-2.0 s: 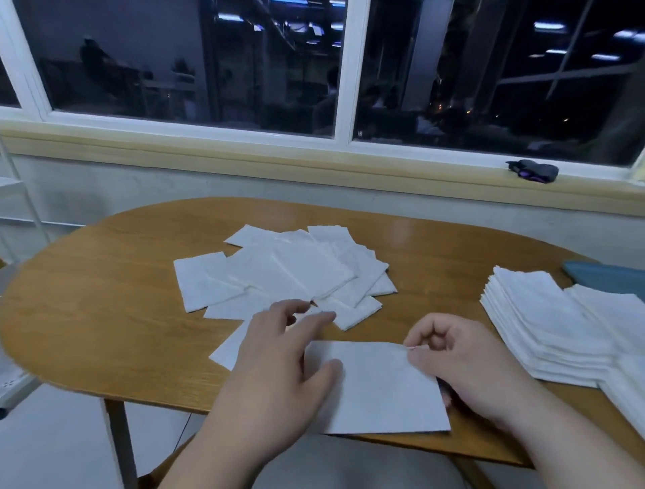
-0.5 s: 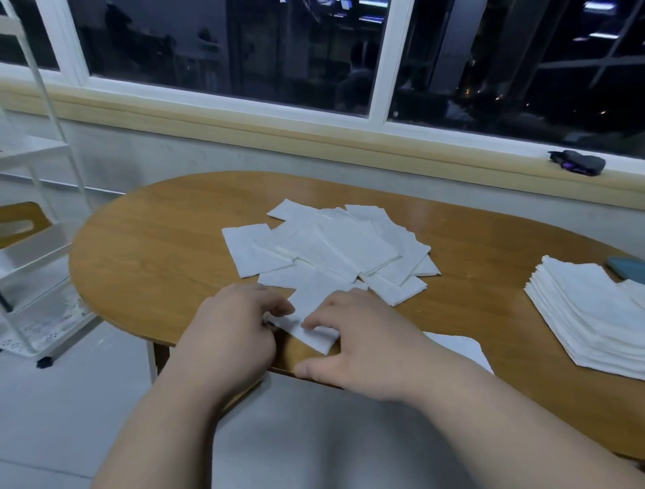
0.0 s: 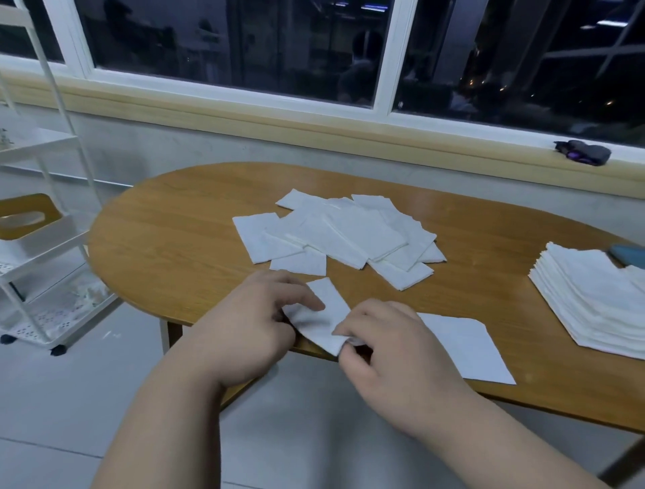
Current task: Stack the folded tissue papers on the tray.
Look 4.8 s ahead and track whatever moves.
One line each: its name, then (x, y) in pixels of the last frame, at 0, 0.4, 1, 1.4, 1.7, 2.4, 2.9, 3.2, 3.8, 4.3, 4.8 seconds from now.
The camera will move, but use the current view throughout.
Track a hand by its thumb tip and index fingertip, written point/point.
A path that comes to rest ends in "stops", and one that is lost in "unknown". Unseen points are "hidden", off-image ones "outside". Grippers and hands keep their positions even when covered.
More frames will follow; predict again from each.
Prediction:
white folded tissue: (322, 315) (392, 322) (440, 329) (443, 339) (437, 342) (405, 335) (414, 343) stops
left hand: (280, 333)/(328, 313) (351, 306)/(371, 296) (401, 312)/(420, 311) (409, 331)/(420, 322) (407, 338)/(418, 325) (372, 318)/(381, 315) (373, 330)/(388, 323) stops
right hand: (347, 342)/(336, 351) (427, 304)/(423, 280) (482, 313)/(470, 315) (490, 323)/(468, 318) (490, 324)/(463, 320) (451, 328)/(435, 314) (415, 258)/(412, 253) (408, 266)/(402, 256) (411, 259)/(404, 268) (406, 258)/(405, 270) (415, 252)/(414, 266)

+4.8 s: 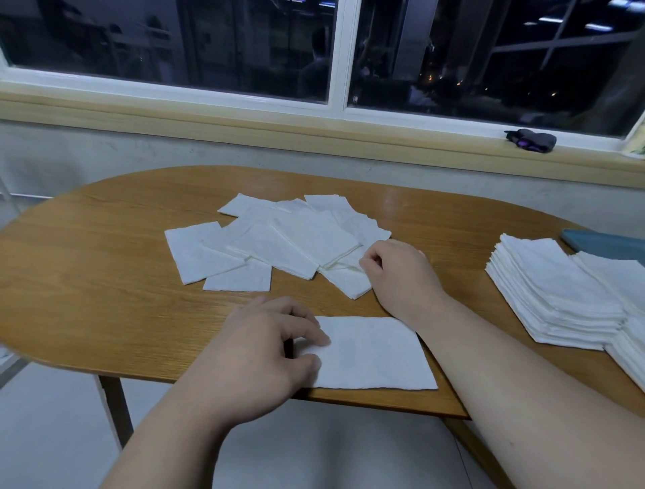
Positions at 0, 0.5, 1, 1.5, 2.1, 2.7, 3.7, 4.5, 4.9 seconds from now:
white folded tissue: (353, 260) (380, 276) (399, 331) (411, 310) (375, 342) (368, 351) (331, 346) (306, 345) (306, 345)
left hand: (319, 358)/(334, 343) (326, 340)/(337, 292) (355, 321)/(367, 323) (348, 312)/(355, 278) (323, 320)/(335, 315) (314, 337)/(331, 335) (287, 341)/(304, 341) (229, 297)/(243, 303) (267, 304)/(279, 307)
right hand: (367, 255)/(368, 270) (410, 289)/(405, 301) (423, 371)/(424, 302) (442, 291)/(449, 255) (418, 325)/(395, 317) (412, 332)/(387, 317) (370, 326)/(351, 320) (299, 260)/(291, 260) (335, 259)/(318, 253)

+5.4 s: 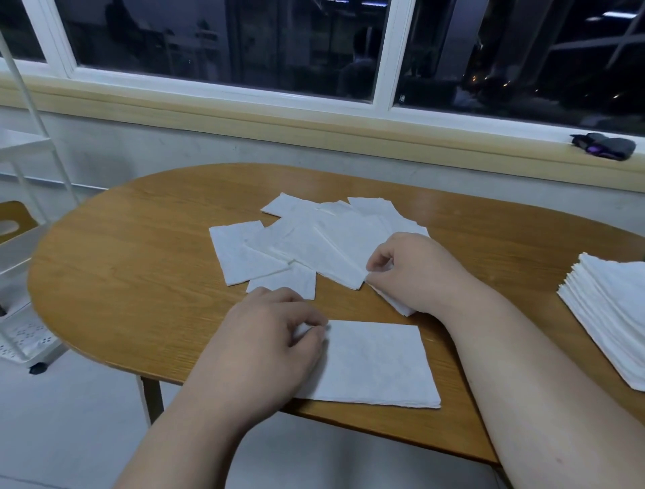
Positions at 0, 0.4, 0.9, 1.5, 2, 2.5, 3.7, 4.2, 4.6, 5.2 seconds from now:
white folded tissue: (355, 239) (355, 239) (355, 238) (351, 271) (364, 314) (362, 333) (352, 361) (363, 368) stops
white folded tissue: hidden hidden hidden (367, 244) (367, 244) (367, 244) (367, 244) (367, 244) (360, 243) (356, 298)
left hand: (323, 319)/(334, 327) (320, 319)/(333, 327) (323, 317)/(332, 324) (319, 298)/(289, 218) (328, 310)/(315, 222) (318, 320)/(336, 313) (303, 355)/(316, 343) (313, 361)/(337, 351) (317, 344)/(335, 335) (320, 302)/(286, 215)
right hand: (373, 268)/(367, 273) (377, 265)/(373, 273) (381, 259)/(374, 273) (374, 230)/(371, 241) (384, 284)/(416, 203) (392, 304)/(384, 308) (407, 350)/(378, 333) (395, 281)/(382, 268) (377, 268)/(373, 274) (399, 276)/(396, 283)

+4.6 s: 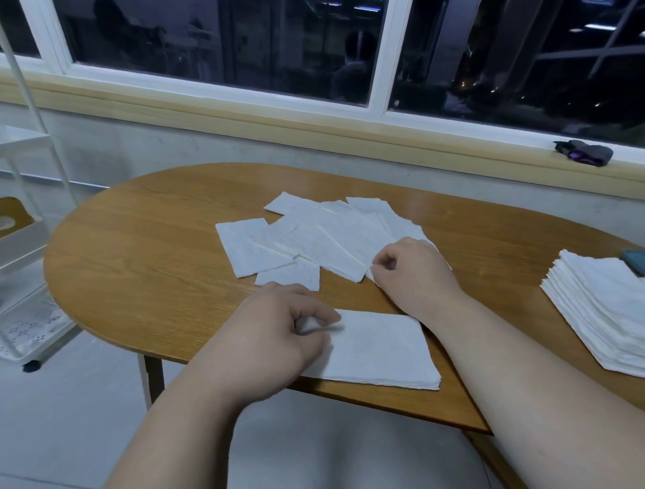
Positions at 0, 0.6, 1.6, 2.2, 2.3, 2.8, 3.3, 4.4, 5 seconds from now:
white folded tissue: (363, 239) (371, 281) (373, 331) (374, 346) (374, 347) (367, 352) (377, 352) (370, 361) (370, 361)
left hand: (326, 330)/(343, 321) (331, 289)/(300, 211) (333, 284)/(354, 261) (321, 314)/(331, 305) (320, 314)/(330, 306) (319, 325)/(328, 312) (331, 337)/(343, 327) (321, 313)/(334, 313) (315, 281)/(286, 210)
right hand: (377, 262)/(373, 268) (403, 265)/(401, 271) (397, 305)/(395, 304) (410, 326)/(393, 316) (409, 324)/(394, 318) (409, 333)/(386, 326) (417, 317)/(399, 318) (375, 247)/(366, 251) (383, 220)/(376, 219)

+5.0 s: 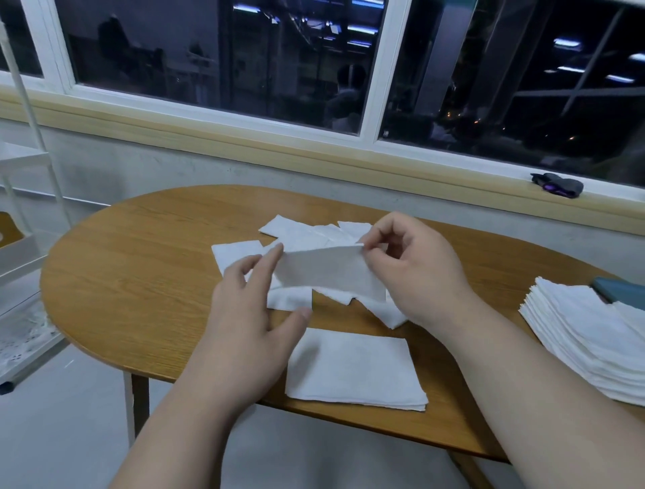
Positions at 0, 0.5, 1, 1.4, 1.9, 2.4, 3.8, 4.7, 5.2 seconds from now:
white folded tissue: (328, 270) (367, 320) (356, 353) (353, 367) hidden hidden hidden hidden hidden
small stack of folded tissues: hidden hidden hidden hidden (379, 374) (412, 427) (637, 326) (630, 337) outside
left hand: (308, 305)/(283, 237) (330, 307)/(326, 240) (320, 339)/(334, 328) (316, 349)/(326, 346) (370, 357)/(372, 349) (429, 442)/(436, 415) outside outside (421, 353)/(415, 335)
right hand: (373, 248)/(366, 248) (401, 290)/(391, 269) (395, 337)/(371, 336) (391, 353)/(370, 341) (409, 374)/(391, 351) (459, 460)/(443, 393) outside outside (472, 326)/(452, 315)

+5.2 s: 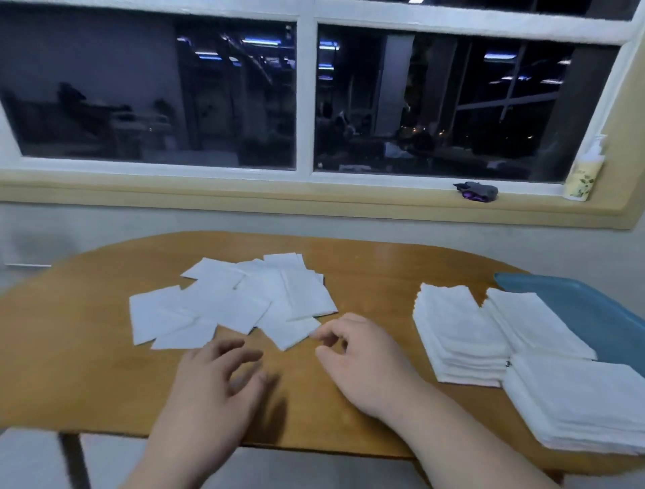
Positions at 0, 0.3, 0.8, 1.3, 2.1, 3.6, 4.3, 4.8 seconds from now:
white folded tissue: (230, 305) (230, 305) (212, 304) (209, 356) (185, 387) (218, 436) hidden hidden
white folded tissue: (187, 335) (187, 335) (187, 335) (187, 335) (187, 335) (218, 402) (200, 431) hidden
white folded tissue: hidden hidden hidden (217, 299) (217, 299) (240, 319) (198, 385) (213, 397)
left hand: (270, 370)/(271, 355) (180, 358)/(187, 342) (166, 349)/(174, 335) (186, 378)/(182, 325) (145, 401)/(161, 390) (180, 410)/(196, 390) (176, 379)/(185, 350) (181, 397)/(198, 376)
right hand: (319, 339)/(308, 332) (219, 339)/(212, 334) (229, 314)/(226, 323) (237, 360)/(231, 369) (194, 330)/(191, 328) (287, 305)/(260, 303) (265, 359)/(238, 359) (268, 375)/(249, 377)

